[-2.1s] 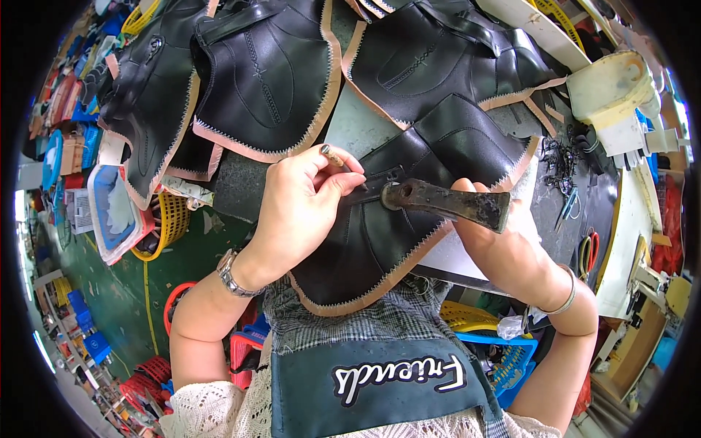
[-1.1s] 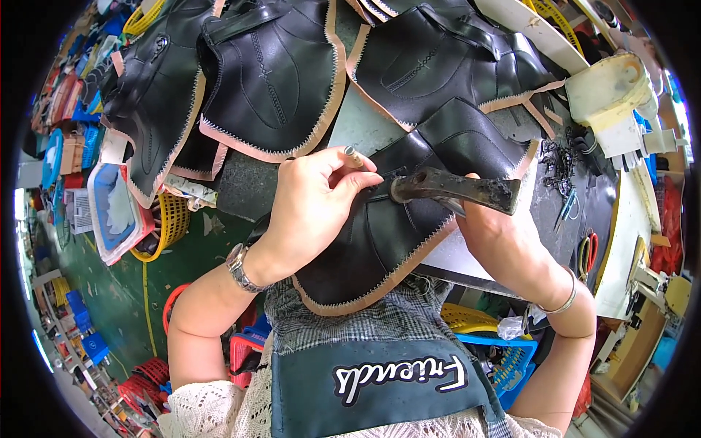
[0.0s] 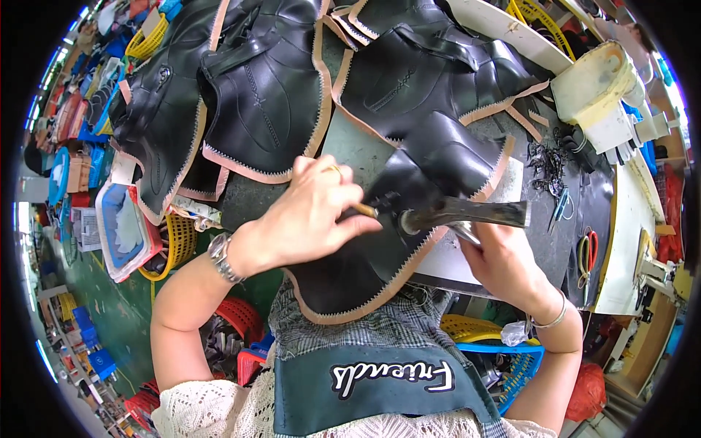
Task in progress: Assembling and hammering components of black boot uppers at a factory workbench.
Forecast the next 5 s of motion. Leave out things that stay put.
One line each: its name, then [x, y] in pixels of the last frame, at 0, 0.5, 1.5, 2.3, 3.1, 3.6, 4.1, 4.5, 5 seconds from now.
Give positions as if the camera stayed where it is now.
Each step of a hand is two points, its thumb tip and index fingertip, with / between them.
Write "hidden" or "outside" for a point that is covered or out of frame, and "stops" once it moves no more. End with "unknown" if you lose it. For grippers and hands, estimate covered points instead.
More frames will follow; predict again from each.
metal hammer: [466, 216] [567, 187] [467, 214] [470, 223] [482, 197] [575, 141] [460, 212] [462, 216] [463, 218]
small brass-ended hole punch: [364, 209] [373, 224] [391, 251] [387, 160] [395, 153] [415, 174] [372, 155] [377, 197] [361, 183]
black boot upper with tan trim: [392, 224] [205, 75] [188, 67] stops
black boot upper with tan trim: [422, 74] [422, 74] [413, 225] [411, 222] [409, 222] [410, 223] [411, 222] [411, 223] [406, 229]
left hand: [369, 233]/[338, 215] [308, 20]/outside [380, 243]/[383, 199] [401, 176]/[405, 172] [407, 174]/[407, 173] [410, 185]/[413, 177] [394, 168]/[399, 163] [395, 200]/[402, 191] [378, 193]/[382, 189]
right hand: [464, 241]/[466, 222] [546, 203]/[560, 220] [467, 230]/[477, 213] [478, 235]/[481, 224] [489, 223]/[486, 205] [555, 180]/[577, 172] [479, 234]/[474, 217] [470, 232]/[472, 214] [473, 234]/[474, 219]

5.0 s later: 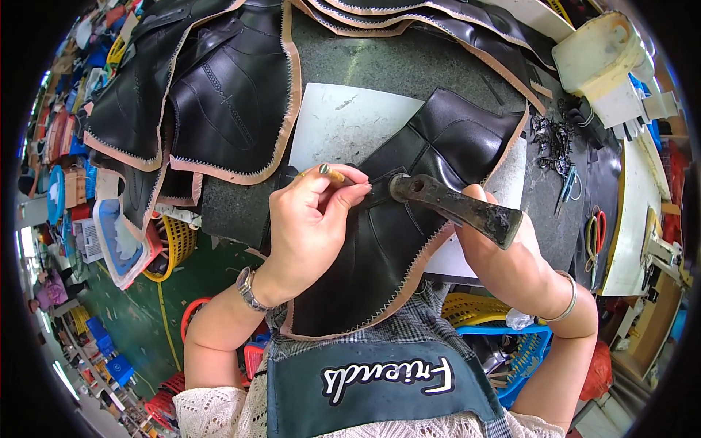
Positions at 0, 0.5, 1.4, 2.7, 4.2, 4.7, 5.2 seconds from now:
metal hammer: [456, 206] [476, 184] [584, 129] [455, 140] hidden hidden hidden
small brass-ended hole punch: [334, 175] [374, 169] [364, 165] hidden hidden hidden hidden
black boot upper with tan trim: [392, 219] [401, 216] [394, 215] [151, 56] stops
black ankle boot with strap: hidden hidden hidden hidden [130, 421] [157, 426] [157, 416]
black ankle boot with strap: hidden hidden hidden hidden [167, 344] [264, 363] [258, 366]
left hand: [354, 185]/[358, 180] [379, 184]/[374, 177] [364, 179]/[368, 174] [83, 295]/[87, 279] [157, 340]/[143, 323] [183, 344]/[173, 330] [169, 337]/[159, 320]
right hand: [468, 223]/[468, 207] [479, 216]/[487, 206] [552, 161]/[568, 161] [476, 153]/[484, 116] [136, 381]/[118, 347] [198, 394]/[160, 376] [213, 388]/[165, 370]

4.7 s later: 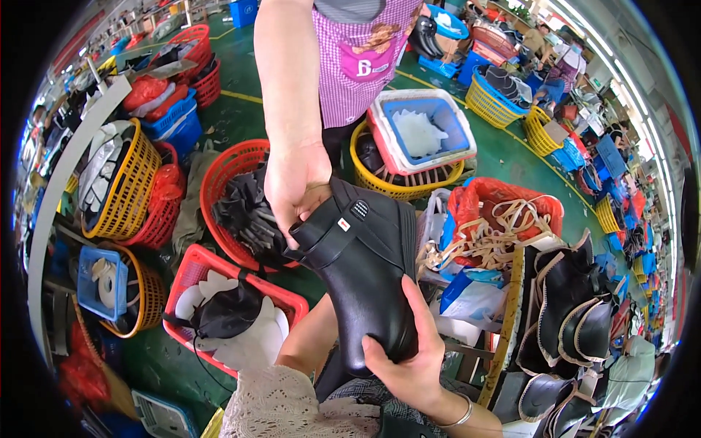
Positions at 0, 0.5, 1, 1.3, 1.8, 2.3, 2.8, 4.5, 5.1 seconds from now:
black ankle boot with strap: [367, 268] [398, 296] [469, 349] [522, 387] [553, 426] outside outside outside outside
black ankle boot with strap: [331, 367] [337, 368] [353, 256] [397, 276] [477, 320] [523, 364] [551, 392] [546, 419] [546, 419]
left hand: [349, 237]/[365, 223] [378, 234]/[396, 222] [409, 240]/[434, 230] [442, 255]/[470, 251] [513, 313]/[533, 315] [550, 357]/[560, 363] [570, 367]/[566, 388] outside outside
right hand: [366, 341]/[408, 281] [382, 374]/[438, 323] [413, 399]/[473, 357] [452, 407]/[504, 370] outside/[519, 413] outside outside outside outside

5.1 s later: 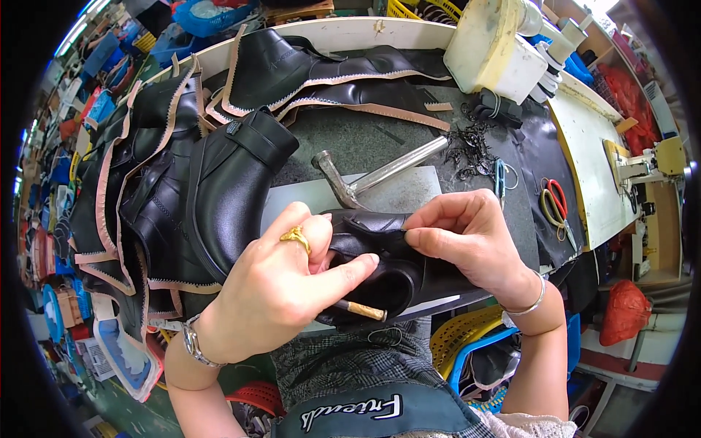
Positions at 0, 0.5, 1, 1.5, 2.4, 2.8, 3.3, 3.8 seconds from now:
small brass-ended hole punch: [359, 309] [367, 311] [369, 313] [371, 318] [326, 382] [257, 359] [163, 304] hidden
black ankle boot with strap: [389, 263] [385, 271] [390, 269] [391, 271] [369, 292] [389, 253] [421, 211] hidden
black ankle boot with strap: [232, 186] [232, 186] [232, 186] [232, 186] [232, 186] [240, 200] [248, 214] [281, 316]
left hand: [338, 286]/[367, 264] [332, 281]/[376, 265] [332, 284]/[376, 266] [333, 290]/[377, 270] [327, 345]/[351, 331] [281, 132]/[283, 124] [175, 225]/[172, 226] [184, 297]/[195, 255]
right hand: [410, 236]/[403, 235] [404, 240]/[400, 239] [405, 233]/[398, 239] [407, 244]/[398, 245] [423, 323]/[404, 236] [431, 308]/[447, 222] [410, 294]/[442, 200] [268, 296]/[246, 240]

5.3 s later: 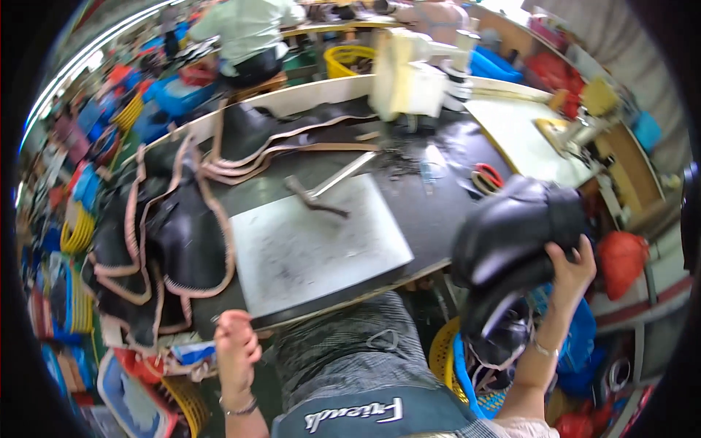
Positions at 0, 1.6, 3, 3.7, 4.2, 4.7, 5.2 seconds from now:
small brass-ended hole punch: hidden [253, 358] [249, 251] [195, 249] [260, 231] [279, 278] [296, 289]
black ankle boot with strap: [509, 228] hidden [455, 130] [494, 157] [526, 341] [426, 312] hidden
black ankle boot with strap: [498, 296] hidden [412, 89] [461, 91] [532, 295] [415, 292] hidden
left hand: [234, 318]/[243, 321] [257, 355]/[261, 357] [261, 236]/[256, 250] [218, 228]/[219, 240] [278, 218]/[273, 232] [296, 263]/[289, 272] [307, 275]/[300, 285]

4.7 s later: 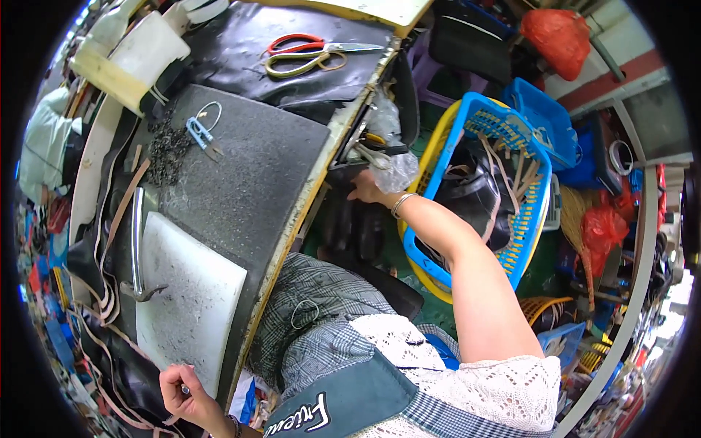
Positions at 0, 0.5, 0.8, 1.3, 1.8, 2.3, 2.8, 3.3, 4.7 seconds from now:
metal hammer: [138, 263] [138, 263] [138, 263] [138, 263] [145, 277] [134, 264] [161, 268] [177, 328] [173, 322]
small brass-ended hole punch: [184, 390] [200, 385] [206, 384] [183, 380] [93, 262] [114, 311] [153, 370] [205, 387] [156, 343]
black boot upper with tan trim: [90, 246] [90, 246] [90, 246] [90, 246] [93, 243] [87, 234] [182, 348] [172, 338] [181, 328]
left hand: [181, 364]/[186, 375] [197, 363]/[202, 373] [206, 363]/[207, 371] [177, 362]/[180, 365] [104, 267]/[90, 259] [74, 278]/[74, 278] [177, 379]/[140, 365] [201, 391]/[180, 369] [161, 344]/[161, 344]
right hand: [349, 199]/[357, 183] [377, 170]/[384, 162] [363, 163]/[369, 154] [370, 199]/[371, 192] [147, 254]/[129, 262] [144, 271]/[129, 261] [182, 291]/[176, 283] [188, 335]/[175, 331] [182, 327]/[168, 323]

